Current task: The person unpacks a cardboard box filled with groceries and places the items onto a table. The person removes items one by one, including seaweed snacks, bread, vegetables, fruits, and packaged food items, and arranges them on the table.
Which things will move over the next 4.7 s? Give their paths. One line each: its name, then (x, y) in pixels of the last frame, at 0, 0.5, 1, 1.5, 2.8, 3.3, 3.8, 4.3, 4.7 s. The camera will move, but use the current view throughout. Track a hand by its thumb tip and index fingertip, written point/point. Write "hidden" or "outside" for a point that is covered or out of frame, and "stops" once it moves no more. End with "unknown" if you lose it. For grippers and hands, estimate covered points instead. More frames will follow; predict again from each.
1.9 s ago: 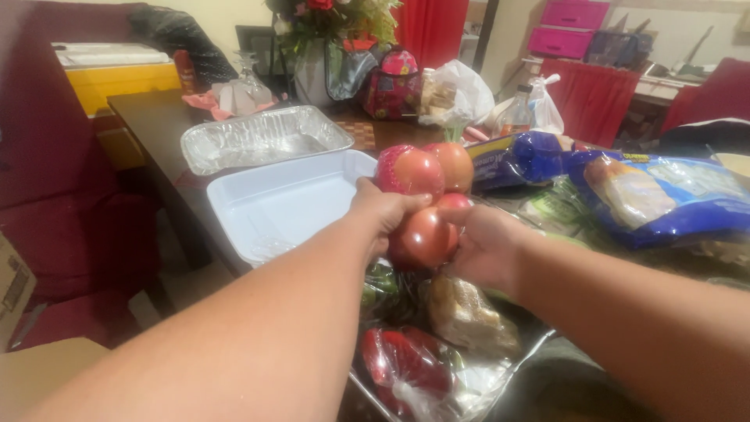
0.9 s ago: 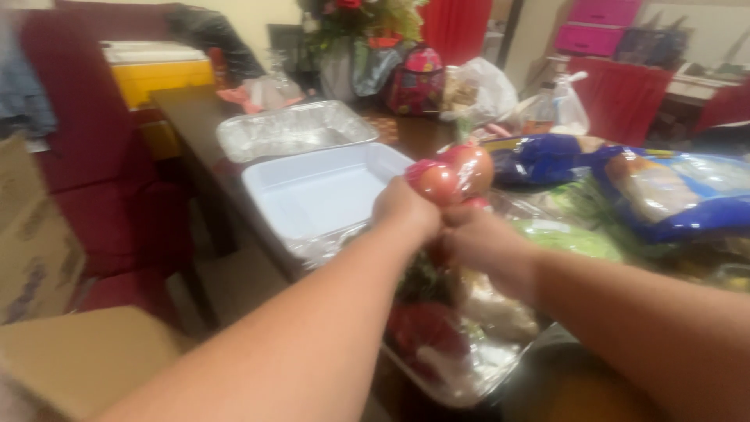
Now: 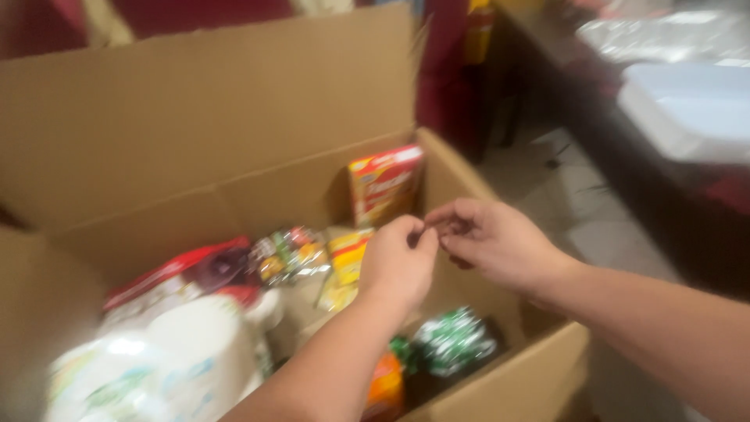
orange Nissin wafer pack: (384, 384) (384, 384) (379, 372) (386, 383) outside hidden hidden hidden outside
left hand: (433, 233)/(426, 235) (311, 330)/(311, 328) (345, 386)/(343, 360) (344, 376)/(347, 370) (695, 223)/(679, 218) unknown
right hand: (444, 242)/(427, 228) (389, 334)/(385, 321) (404, 385)/(401, 362) (410, 387)/(407, 366) outside unknown

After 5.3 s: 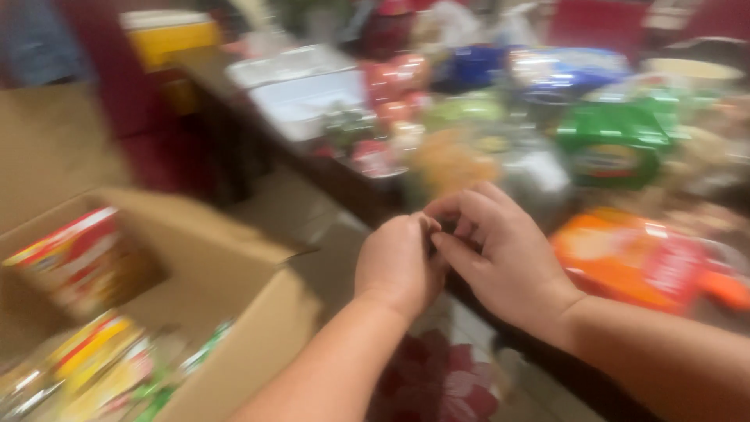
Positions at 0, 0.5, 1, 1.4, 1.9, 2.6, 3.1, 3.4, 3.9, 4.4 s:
green Milo sachet pack: outside outside outside outside outside (110, 403) (158, 299) (271, 268) (591, 225) (672, 227)
left hand: (447, 252)/(434, 242) (209, 351)/(197, 342) outside outside outside (138, 414)/(135, 406) (202, 300)/(227, 284) (290, 237)/(324, 235) (543, 217)/(534, 225) (633, 233)/(559, 222)
right hand: (441, 238)/(431, 217) (202, 344)/(189, 316) outside/(152, 393) outside/(168, 399) (175, 411)/(172, 392) (163, 380)/(183, 321) (201, 301)/(229, 272) (302, 276)/(313, 235) (553, 208)/(538, 206) (657, 192)/(621, 205)

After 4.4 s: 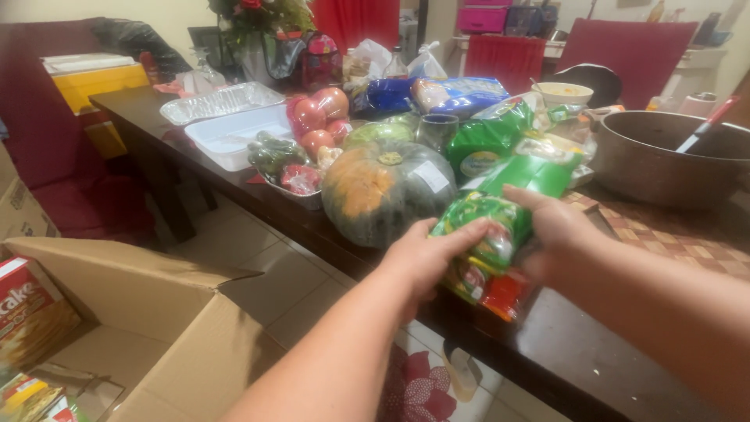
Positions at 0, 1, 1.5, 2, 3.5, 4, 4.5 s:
green Milo sachet pack: (504, 217) (468, 217) (480, 222) stops
bundle of green and white sachets: (121, 419) (121, 419) (121, 419) (121, 419) (170, 412) (110, 396) (87, 268)
left hand: (482, 225)/(445, 224) (491, 262)/(409, 212) (408, 249)/(374, 224) (142, 327)/(167, 334) outside/(160, 407) (128, 384)/(136, 389) (106, 260)/(146, 262)
right hand: (509, 190)/(492, 203) (484, 194)/(481, 216) (367, 188)/(379, 141) (110, 342)/(116, 319) (148, 408)/(143, 392) (127, 381)/(136, 357) (98, 321)/(160, 224)

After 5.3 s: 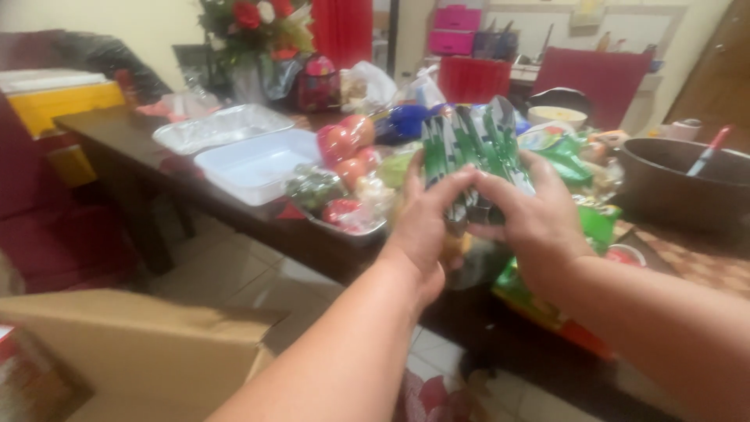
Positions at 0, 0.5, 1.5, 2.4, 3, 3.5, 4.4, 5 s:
bundle of green and white sachets: (472, 162) (561, 149) (562, 185) (517, 228) hidden hidden hidden hidden
left hand: (467, 173)/(426, 150) (571, 164)/(493, 140) (553, 187)/(532, 156) (323, 257)/(326, 250) outside outside outside outside
right hand: (482, 176)/(500, 151) (572, 148)/(569, 152) (556, 199)/(553, 209) (312, 266)/(294, 245) outside outside outside outside

